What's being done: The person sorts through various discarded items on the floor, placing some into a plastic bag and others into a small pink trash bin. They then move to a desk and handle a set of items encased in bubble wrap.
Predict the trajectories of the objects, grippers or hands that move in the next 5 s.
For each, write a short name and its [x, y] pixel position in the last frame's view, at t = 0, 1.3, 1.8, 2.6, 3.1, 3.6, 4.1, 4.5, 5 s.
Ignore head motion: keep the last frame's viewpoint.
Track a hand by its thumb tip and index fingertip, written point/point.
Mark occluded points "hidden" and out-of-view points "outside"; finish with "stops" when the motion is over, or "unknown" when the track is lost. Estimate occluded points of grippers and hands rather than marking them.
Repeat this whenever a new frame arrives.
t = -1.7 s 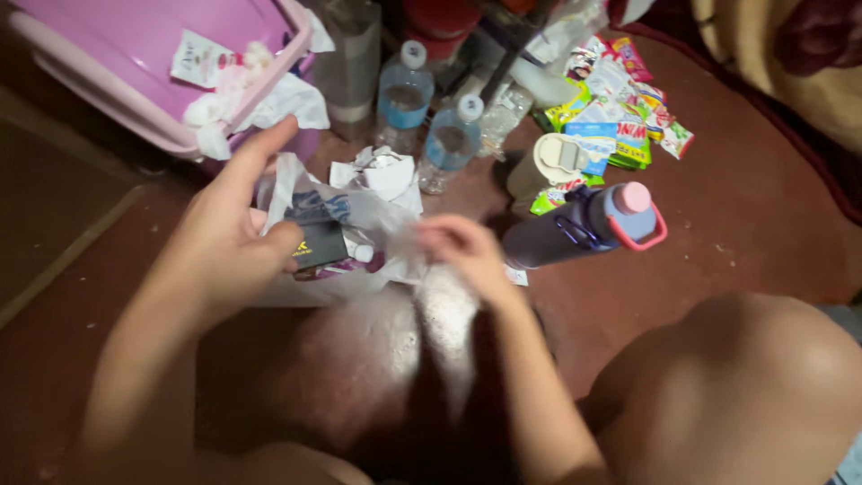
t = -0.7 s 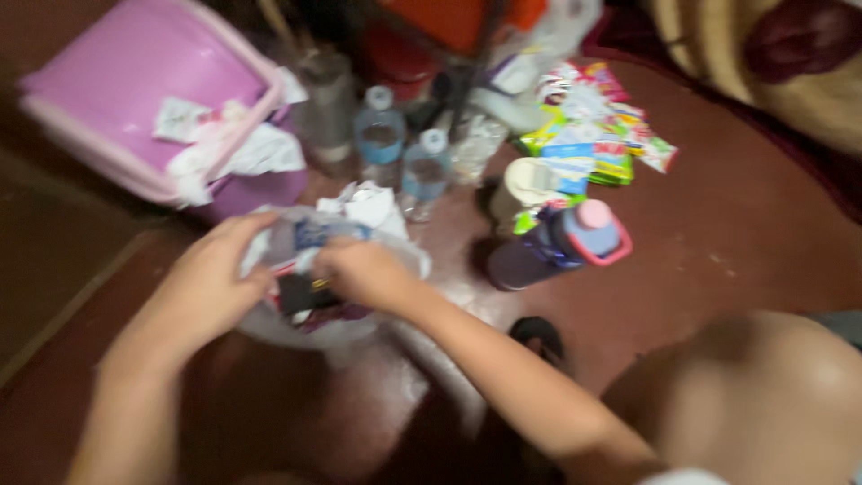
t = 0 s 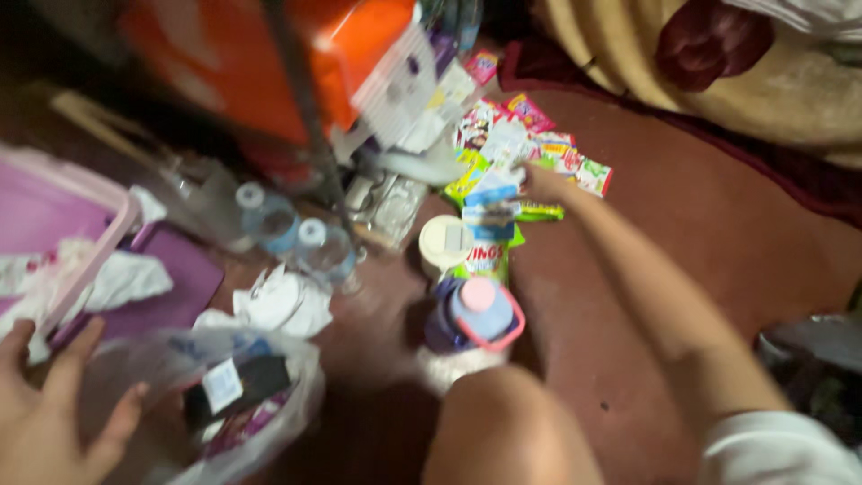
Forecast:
blue and white flat packets: [493, 202] [476, 133] [522, 88] outside outside outside outside [98, 6] [114, 2]
left hand: [147, 382]/[96, 322] [455, 178]/[409, 128] [479, 74]/[471, 78] [263, 77]/[186, 52] outside outside [12, 13]/outside [133, 51]/outside [140, 45]/[99, 38]
right hand: [503, 203]/[508, 169] [487, 141]/[473, 143] [561, 129]/[542, 56] outside outside outside [445, 55]/[438, 32] [421, 200]/[400, 195] [340, 235]/[327, 232]

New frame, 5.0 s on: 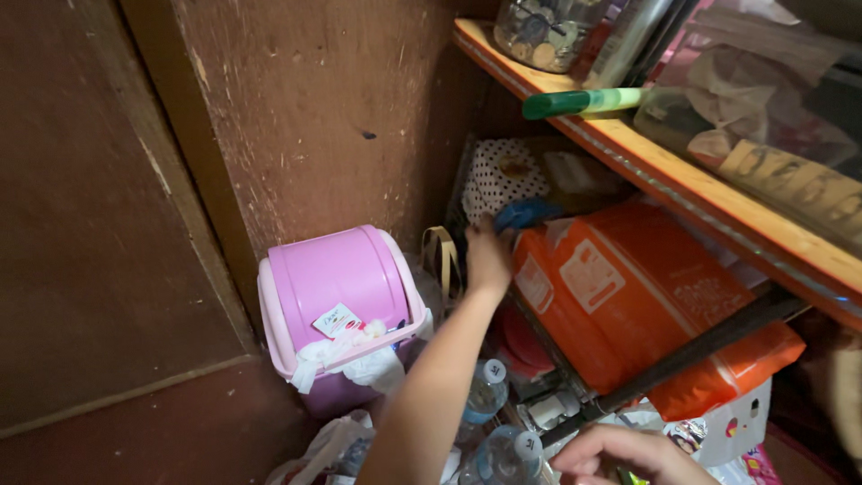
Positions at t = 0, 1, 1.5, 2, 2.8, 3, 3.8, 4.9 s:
large translucent white plastic bag: [327, 455] [327, 455] [327, 455] [327, 455] outside outside outside outside
blue and white flat packets: [527, 213] [519, 232] stops
white Dove sachet: [338, 321] [338, 321] [338, 321] [338, 321] [338, 321] [338, 321] [353, 328] outside
twisted white tissue: [318, 360] [318, 360] [318, 360] [318, 360] [318, 360] [318, 360] [318, 360] [336, 362]
left hand: [509, 231]/[489, 213] [466, 355]/[455, 352] outside/[560, 474] outside outside/[317, 444] outside/[294, 467] outside [308, 444]/[310, 422]
right hand: [581, 480]/[565, 463] outside/[698, 463] outside outside outside outside [367, 324]/[373, 318] [346, 350]/[362, 344]

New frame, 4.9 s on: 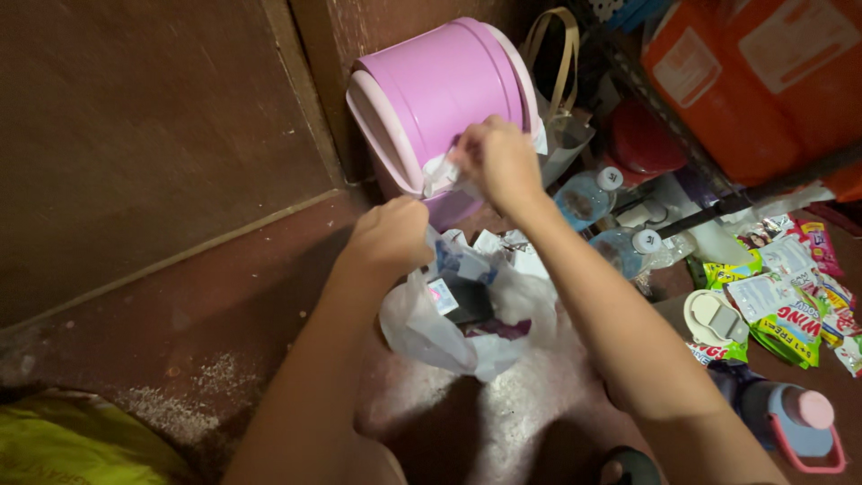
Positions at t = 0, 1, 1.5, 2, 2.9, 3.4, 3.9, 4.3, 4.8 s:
large translucent white plastic bag: [465, 307] [453, 298] [448, 304] [456, 300] [456, 316] [476, 346] [478, 346] [472, 345] [454, 366]
pink swing bin lid: [442, 102] [442, 102] [442, 102] [440, 106] [326, 168] [282, 229] [239, 334] [240, 344] [240, 344]
twisted white tissue: [442, 170] [497, 289] hidden hidden hidden hidden hidden hidden hidden
small cream tissue wad: hidden [477, 154] [458, 284] hidden hidden hidden hidden hidden hidden
left hand: [420, 252]/[415, 233] [418, 245]/[415, 218] [420, 248]/[410, 216] [422, 257]/[413, 237] [455, 330]/[452, 308] [503, 407]/[503, 373] [501, 440]/[498, 402] [489, 440]/[487, 405] [434, 408]/[428, 358]
right hand: [447, 158]/[463, 151] [479, 148]/[494, 143] [466, 279]/[461, 259] [512, 92]/[528, 81] [450, 135]/[454, 134] [413, 190]/[417, 182] [295, 311]/[308, 291] [308, 316]/[306, 282] [370, 235]/[355, 224]

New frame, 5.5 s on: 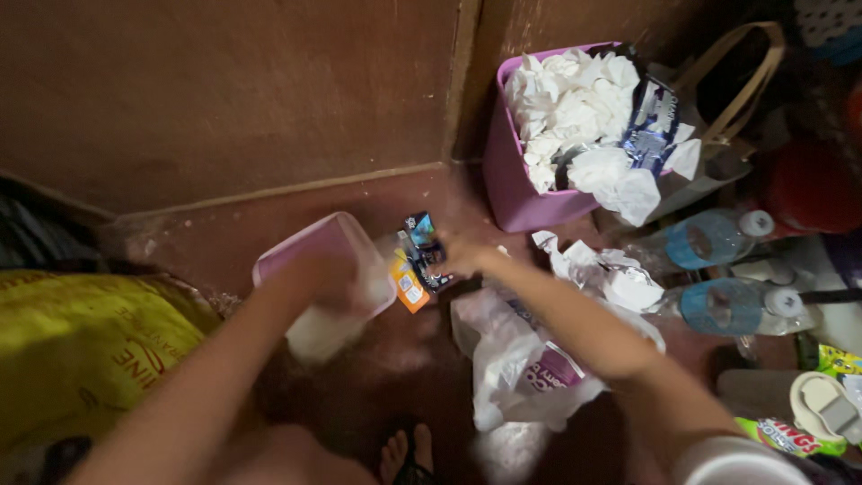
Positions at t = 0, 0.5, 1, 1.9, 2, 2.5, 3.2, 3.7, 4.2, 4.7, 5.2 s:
large translucent white plastic bag: [539, 357] [539, 357] [572, 363] [561, 383] [553, 387] [553, 367] [547, 292] [540, 295] [552, 294] [551, 276] [542, 269]
small white plastic bag with red print: [337, 317] [394, 351] [502, 345] stops
bunch of orange and black sachets: [420, 263] [419, 239] [551, 227] [526, 232] stops
small crumpled tissue scrap: [495, 266] [495, 266] [495, 266] [495, 266] [495, 266] [510, 281] [534, 272] hidden hidden hidden hidden
large crumpled white tissue: [614, 183] [614, 183] [614, 183] [614, 183] [614, 183] [614, 183] [614, 183] [656, 185] [618, 300] [618, 300] hidden
dark blue foil sachet strip: [652, 127] [652, 127] [652, 127] [652, 127] [652, 127] [652, 127] [652, 127] [652, 127] [652, 127] [678, 151] [575, 264]
left hand: [358, 301]/[338, 263] [392, 372]/[398, 330] [530, 354]/[492, 308] [469, 375]/[485, 373] [471, 375]/[484, 373] [483, 314]/[490, 308] [513, 205]/[518, 194] [499, 195]/[509, 185] [518, 184]/[519, 183] [534, 179]/[536, 168] [529, 173]/[539, 163]
right hand: [427, 275]/[428, 234] [420, 278]/[412, 251] [531, 255]/[526, 199] [600, 321]/[577, 318] [580, 279]/[558, 269] [526, 285]/[523, 284] [604, 214]/[624, 159] [646, 212]/[651, 190] [619, 208]/[651, 188] [655, 175]/[671, 160] [560, 282]/[554, 258]

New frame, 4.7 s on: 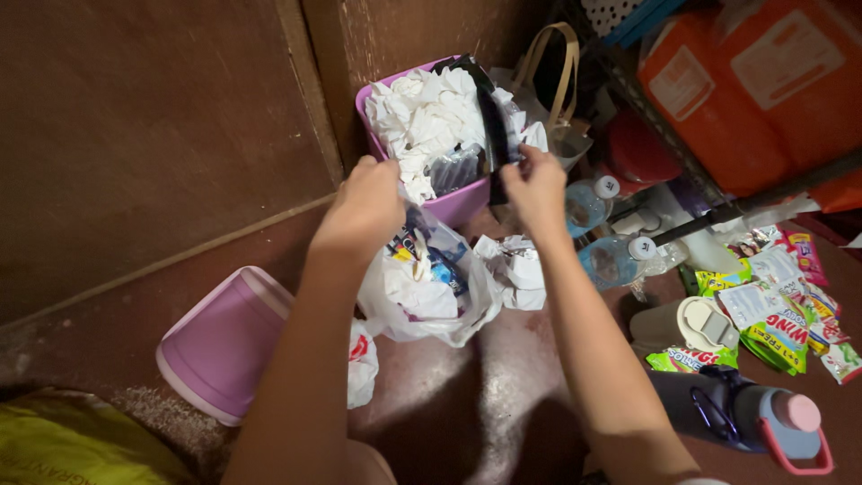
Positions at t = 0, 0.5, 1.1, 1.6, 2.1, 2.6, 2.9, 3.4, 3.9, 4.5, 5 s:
large translucent white plastic bag: [428, 283] [421, 277] [428, 281] [425, 287] [421, 286] [421, 282] [413, 271] stops
dark blue foil sachet strip: [509, 141] [421, 271] [410, 298] stops
curved black strap: [490, 121] [490, 121] [505, 104] [526, 253] [414, 284] stops
white tissue wad: [436, 94] [436, 94] [436, 94] [436, 94] [436, 94] [436, 94] [434, 101] [389, 244] [380, 257] stops
white tissue wad: [395, 112] [395, 112] [395, 112] [395, 112] [395, 112] [395, 112] [395, 112] [395, 112] [388, 130] [383, 242] hidden
left hand: [395, 197]/[395, 185] [391, 191]/[399, 180] [383, 213]/[396, 206] [381, 216]/[389, 200] [384, 215]/[393, 195] [379, 213]/[388, 192] [368, 187]/[376, 174] [363, 181]/[366, 169] [357, 182]/[361, 173] stops
right hand: [510, 164]/[521, 148] [453, 282]/[443, 262] [535, 153]/[539, 138] [623, 280]/[604, 266] [428, 255]/[427, 242] [405, 133]/[419, 73] [431, 91]/[440, 74] [414, 216]/[408, 197] [410, 121]/[399, 107] [389, 270]/[378, 263] [392, 128]/[399, 68]

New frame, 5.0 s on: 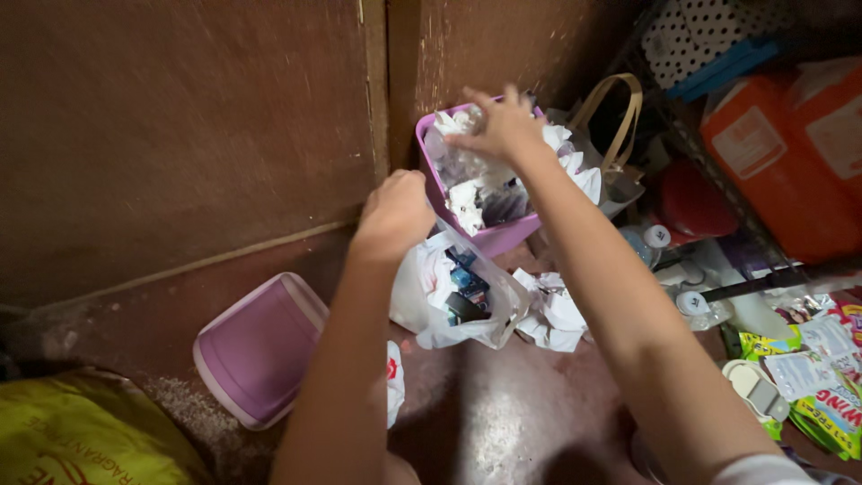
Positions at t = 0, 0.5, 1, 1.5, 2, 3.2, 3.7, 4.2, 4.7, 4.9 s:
large translucent white plastic bag: [455, 290] [454, 292] [437, 287] [448, 280] [456, 285] [444, 284] [439, 283] [449, 284] stops
cream-white tissue wad: [482, 135] [540, 89] [430, 273] [433, 254] [438, 260] hidden hidden hidden hidden hidden
white tissue wad: [508, 151] [508, 151] [508, 151] [508, 151] [501, 147] [438, 264] [430, 265] stops
long bunch of white tissues: [572, 164] [572, 164] [572, 164] [572, 164] [572, 164] [572, 164] [572, 164] [556, 164] [553, 144] [520, 186]
left hand: [419, 201]/[421, 193] [418, 200]/[419, 192] [414, 206]/[422, 189] [409, 204]/[420, 185] [415, 204]/[425, 183] [416, 209]/[426, 166] [410, 211]/[421, 165] stops
right hand: [452, 148]/[467, 91] [526, 101]/[536, 78] [438, 260]/[452, 216] [408, 273]/[395, 256] [490, 178]/[500, 141] [450, 265]/[446, 239] [440, 263]/[425, 234] [480, 185]/[495, 141] [537, 129]/[547, 105] [524, 177]/[537, 152]

